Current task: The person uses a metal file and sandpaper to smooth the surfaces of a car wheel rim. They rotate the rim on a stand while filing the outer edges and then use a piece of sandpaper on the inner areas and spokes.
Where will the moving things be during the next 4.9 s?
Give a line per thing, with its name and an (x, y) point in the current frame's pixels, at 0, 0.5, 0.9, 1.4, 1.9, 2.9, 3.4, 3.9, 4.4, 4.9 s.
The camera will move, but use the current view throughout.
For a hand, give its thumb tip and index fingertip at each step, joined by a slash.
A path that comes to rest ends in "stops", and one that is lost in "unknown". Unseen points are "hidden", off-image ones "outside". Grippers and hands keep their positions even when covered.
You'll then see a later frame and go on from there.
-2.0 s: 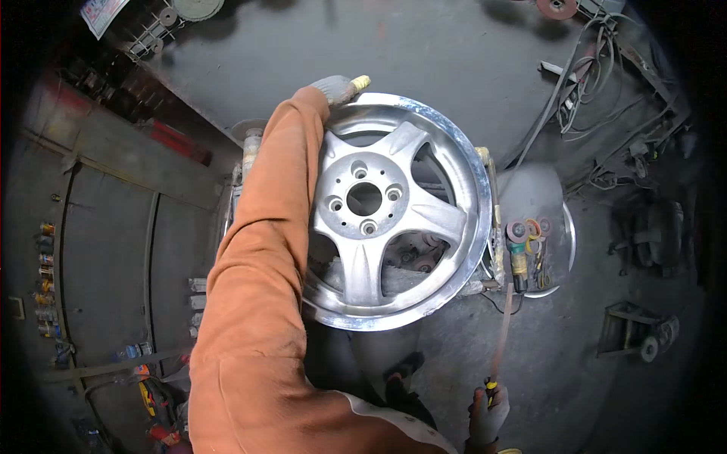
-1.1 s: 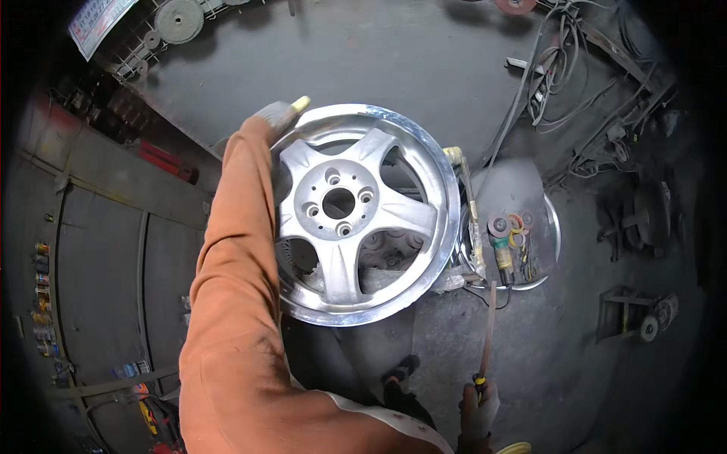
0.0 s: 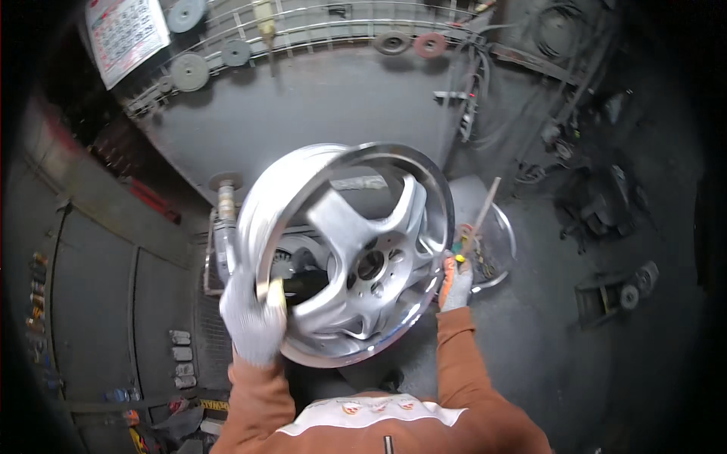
silver five-spoke wheel rim: (346, 257) (405, 294) (387, 295) (345, 207) (331, 197) (343, 206) stops
metal file with yellow-black handle: (476, 227) (475, 222) (474, 217) (473, 210) (437, 183) (404, 304) (394, 290) (386, 278) (389, 277) (399, 316)
left hand: (283, 278)/(274, 270) (370, 413)/(376, 404) (367, 405)/(371, 396) (269, 170)/(265, 165) (267, 197)/(262, 191) (356, 260)/(371, 240) (347, 243)/(360, 229) (341, 237)/(356, 223) (344, 230)/(350, 219) (379, 247)/(364, 241)
right hand: (458, 259)/(461, 255) (463, 286)/(457, 281) (462, 286)/(457, 279) (435, 244)/(440, 243) (414, 213)/(420, 217) (417, 352)/(424, 325) (412, 336)/(414, 308) (407, 327)/(411, 297) (407, 315)/(408, 288) (404, 346)/(407, 323)

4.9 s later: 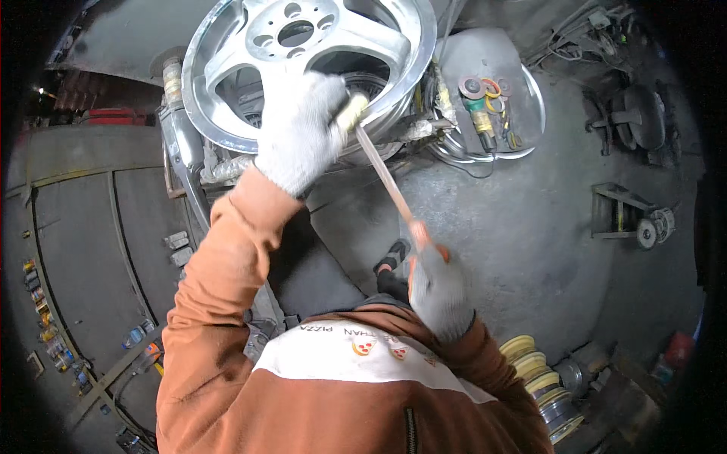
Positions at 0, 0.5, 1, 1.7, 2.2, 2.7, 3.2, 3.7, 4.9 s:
metal file with yellow-black handle: (399, 200) (386, 166) (371, 126) (397, 200) (382, 161) (356, 120) (369, 131) (394, 176) (383, 137)
left hand: (359, 93)/(334, 87) (348, 76)/(323, 69) (328, 42)/(303, 41) (364, 100)/(337, 93) (347, 71)/(323, 68) (330, 38)/(303, 37) (343, 48)/(315, 48) (367, 86)/(335, 80) (331, 58)/(310, 57)
right hand: (407, 244)/(411, 212) (404, 232)/(408, 207) (391, 205)/(401, 193) (408, 246)/(422, 245) (404, 222)/(419, 220) (389, 196)/(394, 181) (394, 204)/(405, 192) (416, 240)/(425, 221) (414, 198)/(411, 156)

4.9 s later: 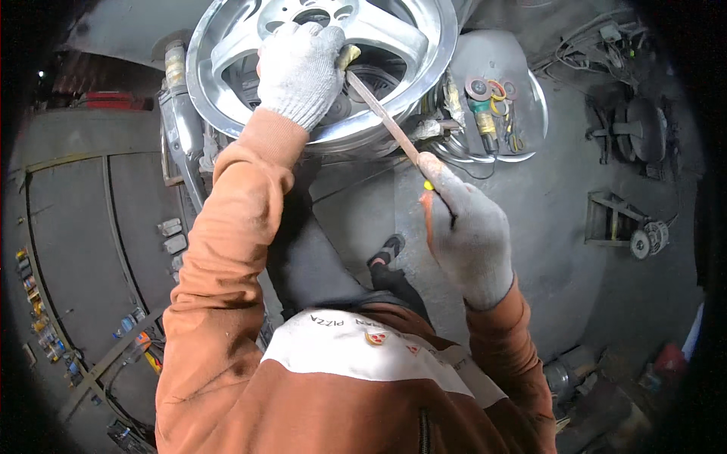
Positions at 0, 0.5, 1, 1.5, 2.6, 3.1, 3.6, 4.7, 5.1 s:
silver five-spoke wheel rim: (318, 34) (315, 33) (316, 27) (320, 32) (315, 34) (312, 45) (322, 49) (317, 57) (316, 55)
metal file with yellow-black handle: (400, 136) (386, 119) (383, 114) (383, 111) (414, 159) (429, 189) (403, 154) (426, 180) (426, 180)
left hand: (349, 50)/(328, 48) (355, 56)/(334, 23) (352, 28)/(343, 12) (397, 14)/outside (418, 21)/outside (416, 19)/outside (424, 20)/(406, 4) (423, 24)/(401, 4) (419, 26)/(399, 8)
right hand: (426, 199)/(427, 158) (421, 186)/(410, 129) (426, 164)/(408, 118) (422, 163)/(400, 114) (454, 231)/(436, 179) (460, 275)/(439, 196) (443, 233)/(419, 160) (463, 253)/(440, 178) (462, 248)/(438, 178)

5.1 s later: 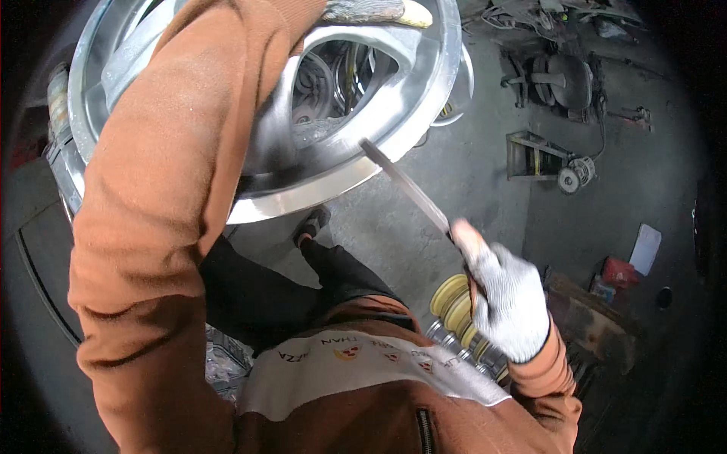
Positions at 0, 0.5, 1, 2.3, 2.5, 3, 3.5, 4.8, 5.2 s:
silver five-spoke wheel rim: (264, 48) (277, 41) (281, 39) (262, 46) (265, 40) (264, 46) (264, 46) (278, 34) (274, 34)
metal file with yellow-black handle: (427, 207) (382, 133) (385, 128) (419, 208) (367, 133) (413, 189) (429, 207) (385, 131) (375, 131)
left hand: (417, 17)/outside (416, 15)/outside (405, 12)/outside (410, 14)/outside (395, 8)/outside (426, 19)/outside (428, 14)/outside (417, 9)/outside (414, 13)/outside
right hand: (470, 267)/(450, 211) (447, 226)/(424, 167) (443, 217)/(421, 159) (472, 280)/(451, 215) (441, 220)/(408, 150) (467, 273)/(443, 203) (476, 287)/(457, 221) (454, 247)/(434, 186) (440, 226)/(417, 163)

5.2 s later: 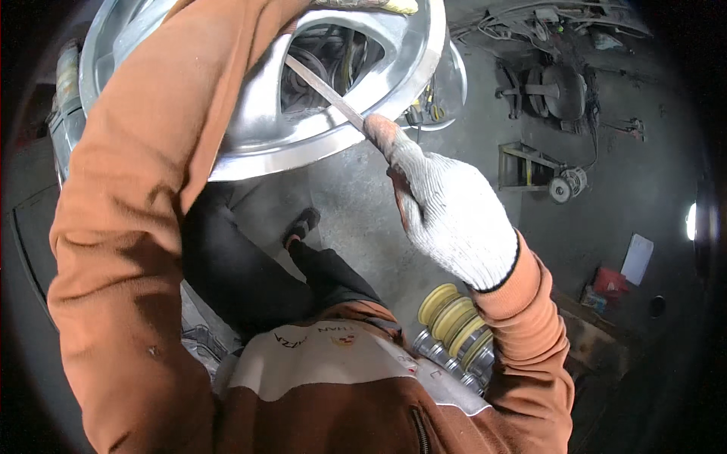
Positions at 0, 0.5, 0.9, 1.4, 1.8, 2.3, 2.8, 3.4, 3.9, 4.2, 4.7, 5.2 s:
silver five-spoke wheel rim: (261, 27) (256, 29) (254, 36) (256, 39) (251, 39) (261, 27) (272, 23) (249, 33) (258, 33) (248, 42) (259, 30) (261, 25)
metal file with yellow-black handle: (350, 113) (368, 146) (365, 147) (408, 185) (414, 191) (377, 138) (359, 110) (417, 177) (361, 116) (412, 162) (403, 136) (397, 141)
right hand: (416, 209)/(391, 142) (433, 230)/(404, 162) (440, 227)/(408, 167) (468, 249)/(438, 191) (471, 255)/(440, 195) (440, 204)/(409, 145) (424, 182)/(392, 126) (467, 235)/(439, 176) (433, 188)/(406, 132) (474, 209)/(438, 163) (460, 194)/(440, 134) (463, 214)/(441, 166)

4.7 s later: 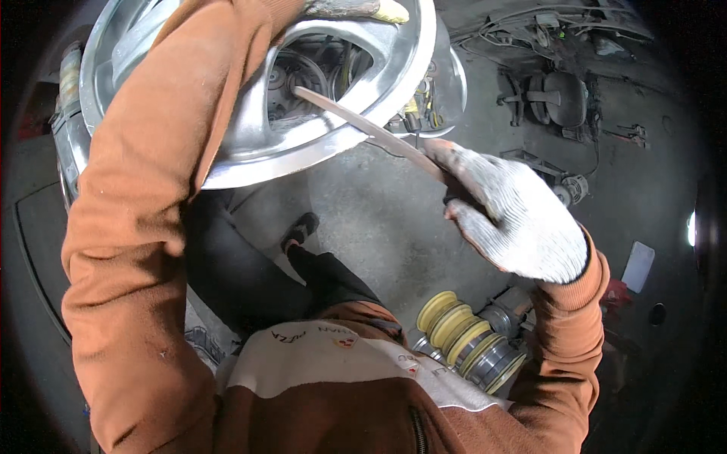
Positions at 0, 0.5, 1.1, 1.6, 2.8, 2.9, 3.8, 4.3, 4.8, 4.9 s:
silver five-spoke wheel rim: (257, 34) (259, 29) (247, 41) (260, 31) (246, 14) (248, 5) (257, 10) (266, 13) stops
metal file with yellow-black handle: (398, 145) (392, 150) (412, 180) (356, 118) (457, 246) (451, 233) (353, 198) (347, 177) (332, 189) (330, 192)
left hand: (398, 12)/outside (394, 8)/outside (390, 12)/outside (394, 11)/outside (368, 8)/outside (368, 3)/outside (268, 151)/(274, 116) (277, 145)/(275, 114) (313, 90)/(295, 82) (321, 102)/(298, 100)
right hand: (455, 207)/(435, 143) (458, 227)/(436, 177) (464, 217)/(445, 182) (427, 176)/(405, 142) (463, 285)/(473, 248) (451, 287)/(463, 253) (363, 266)/(379, 231) (347, 239)/(373, 206) (340, 240)/(354, 209) (343, 247)/(353, 219)

